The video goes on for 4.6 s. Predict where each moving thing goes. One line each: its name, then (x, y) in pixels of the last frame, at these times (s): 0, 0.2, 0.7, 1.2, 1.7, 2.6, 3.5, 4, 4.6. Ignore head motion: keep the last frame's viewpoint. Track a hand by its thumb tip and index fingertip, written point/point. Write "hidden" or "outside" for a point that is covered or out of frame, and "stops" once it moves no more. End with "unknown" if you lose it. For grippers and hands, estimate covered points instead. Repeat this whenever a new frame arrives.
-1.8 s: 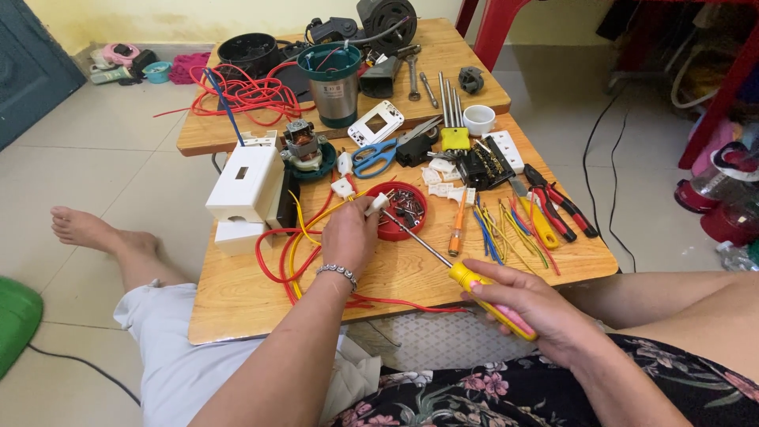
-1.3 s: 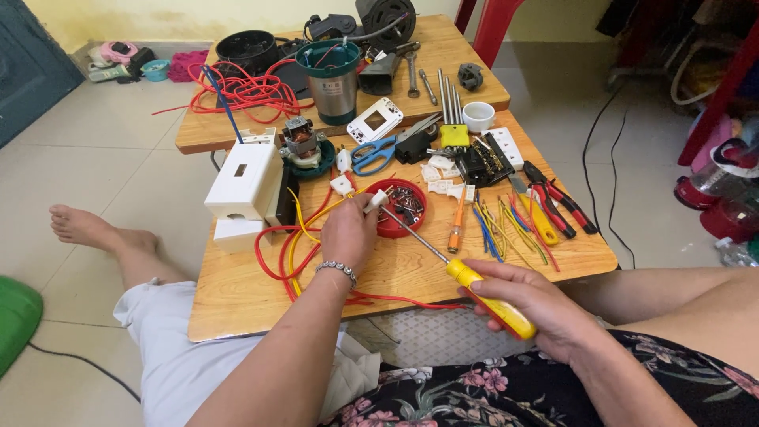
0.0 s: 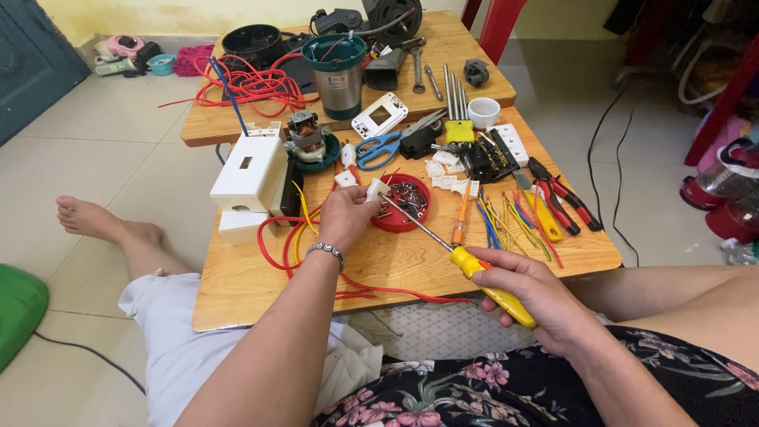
left hand: (377, 206)/(373, 193) (377, 206)/(373, 192) (376, 209)/(372, 196) (376, 207)/(372, 199) (376, 208)/(371, 198) (377, 207)/(372, 196) (371, 200)/(381, 183) (367, 193)/(377, 178) (373, 203)/(369, 193)
right hand: (476, 276)/(465, 251) (479, 272)/(465, 252) (483, 279)/(478, 261) (486, 266)/(472, 285) (484, 274)/(469, 288) (485, 267)/(468, 277) (480, 274)/(474, 259) (476, 266)/(477, 247) (471, 276)/(463, 256)

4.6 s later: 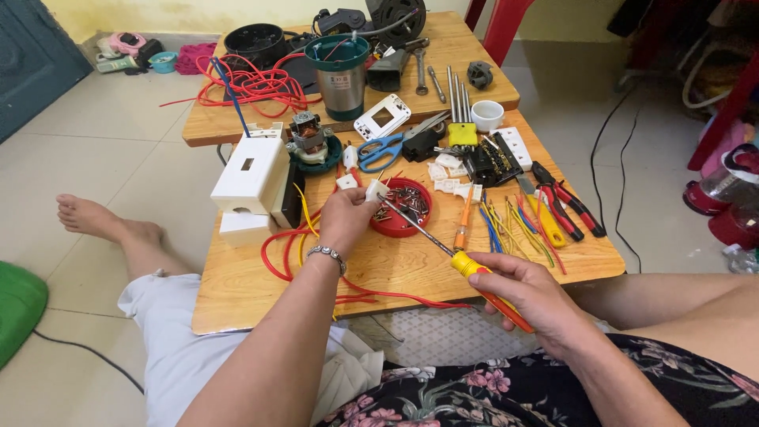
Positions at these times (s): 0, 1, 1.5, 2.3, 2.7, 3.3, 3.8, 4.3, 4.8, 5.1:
large yellow and red screwdriver: (472, 270) (473, 271) (472, 273) (473, 273) (476, 267) (479, 268) (488, 263) stops
left hand: (376, 205)/(372, 195) (379, 205)/(374, 197) (376, 203)/(374, 196) (373, 204)/(372, 190) (371, 203)/(371, 190) (372, 190)/(378, 186) (375, 192)/(375, 178) (386, 202)/(385, 181) (382, 203)/(383, 180) (371, 188)/(377, 184)
right hand: (475, 279)/(466, 260) (479, 273)/(467, 264) (490, 267)/(472, 286) (481, 269)/(475, 269) (483, 266)/(485, 260) (491, 262)/(486, 263) (500, 256)/(499, 258) (500, 259)/(501, 262) (499, 261)/(502, 262) (502, 255)/(507, 259)

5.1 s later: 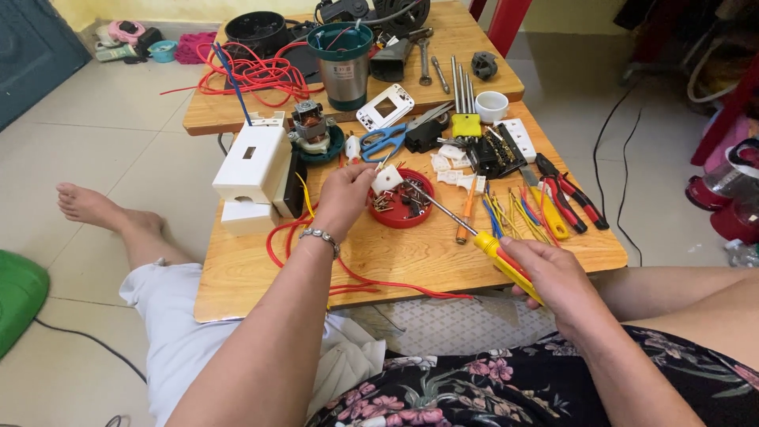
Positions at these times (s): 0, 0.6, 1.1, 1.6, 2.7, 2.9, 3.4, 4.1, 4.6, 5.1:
large yellow and red screwdriver: (492, 249) (491, 247) (490, 246) (500, 235) (516, 222) (512, 221) (498, 228) (488, 236) (486, 238) (475, 244)
white plug body: (375, 170) (379, 171) hidden hidden hidden (392, 192) (386, 186) (387, 173) (390, 185) (378, 171)
white plug cover: (387, 180) (412, 209) (412, 209) (420, 204) (438, 183) stops
left hand: (373, 173)/(379, 169) (379, 177)/(375, 168) (395, 201)/(389, 170) (418, 209)/(422, 200) (404, 176)/(407, 160) (389, 189)/(376, 173) (384, 193)/(378, 188) (384, 177)/(383, 173) (397, 198)/(385, 179) (376, 188)/(371, 164)
right hand: (504, 240)/(508, 245) (500, 236)/(502, 248) (496, 240)/(498, 248) (503, 232)/(504, 239) (520, 224)/(519, 234) (505, 230)/(508, 233) (498, 231)/(494, 239) (481, 241)/(475, 247) (484, 242)/(474, 248) (473, 254)/(464, 258)

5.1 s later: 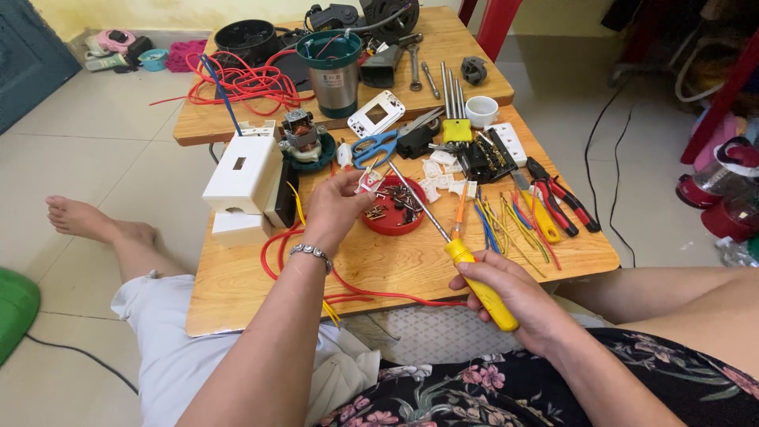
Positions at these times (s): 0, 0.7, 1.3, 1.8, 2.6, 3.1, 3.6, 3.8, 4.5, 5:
large yellow and red screwdriver: (463, 259) (472, 235) (429, 228) stops
small orange tester screwdriver: (460, 213) (460, 213) (460, 213) (454, 208) (410, 203) (382, 197) (365, 208) (363, 207) (362, 197) (350, 195)
right hand: (466, 264)/(458, 268) (465, 244)/(471, 250) (424, 238)/(446, 228) (454, 226)/(470, 209) (431, 216)/(425, 201) (405, 210)/(396, 194) (389, 218)/(379, 198) (390, 221)/(376, 197) (391, 214)/(374, 183) (380, 213)/(367, 181)

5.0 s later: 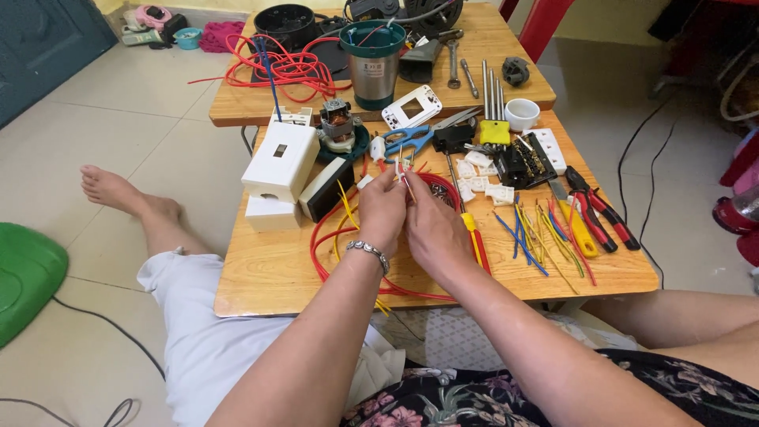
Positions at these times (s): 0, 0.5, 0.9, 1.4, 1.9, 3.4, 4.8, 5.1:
white plug body: (400, 173) (393, 170) (392, 171) (392, 178) (374, 178) (435, 204) (499, 190) (485, 178)
small orange tester screwdriver: (409, 189) (406, 192) (403, 194) (400, 197) hidden (456, 199) (519, 208) (518, 193)
yellow wire: (347, 217) (344, 214) (348, 216) (352, 214) (393, 229) (348, 222) (398, 228) (397, 228)
left hand: (406, 187)/(397, 168) (394, 163)/(389, 175) (396, 168)/(402, 179) (398, 170)/(390, 186) (363, 172)/(375, 180) (431, 191)/(436, 189) (405, 194)/(401, 180) (403, 187)/(400, 181)
right hand: (419, 208)/(407, 174) (408, 215)/(393, 182) (410, 216)/(397, 176) (414, 217)/(399, 179) (450, 217)/(434, 197) (442, 198)/(441, 213) (502, 193)/(510, 191) (501, 201)/(512, 192)

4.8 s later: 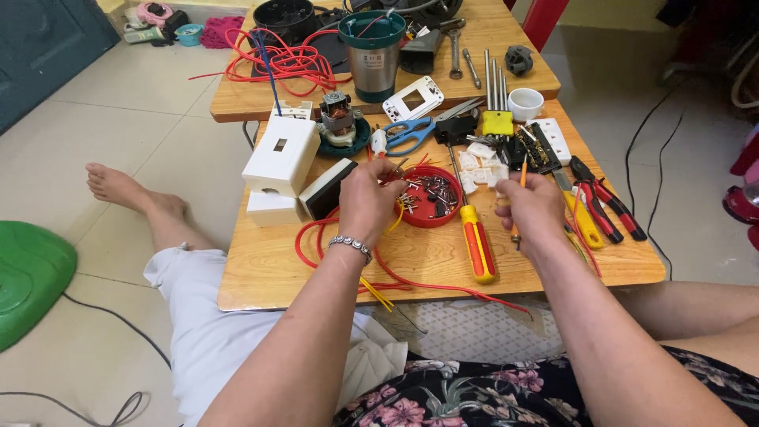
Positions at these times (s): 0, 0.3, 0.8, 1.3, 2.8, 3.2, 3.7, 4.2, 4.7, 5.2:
large yellow and red screwdriver: (471, 222) (471, 222) (471, 222) (471, 222) (487, 268) (481, 270) (482, 269) (482, 269) (481, 270) (489, 269)
white plug body: (499, 181) (485, 170) stops
small orange tester screwdriver: (519, 199) (518, 184) (488, 204) hidden (503, 224) stops
left hand: (403, 186)/(399, 172) (402, 179)/(398, 174) (393, 179)/(392, 173) (401, 184)/(397, 180) (381, 174)/(388, 176) (382, 175)/(389, 179) (382, 175)/(390, 178) (385, 175)/(392, 175) (384, 174)/(393, 175) (390, 178)/(396, 179)
right hand: (502, 185)/(510, 183) (501, 193)/(512, 183) (490, 216)/(494, 204) (476, 210)/(490, 208) (489, 278)/(482, 258) (487, 277)/(481, 266) (488, 275)/(477, 265) (490, 275)/(478, 267) (504, 260)/(478, 273) (501, 272)/(491, 266)

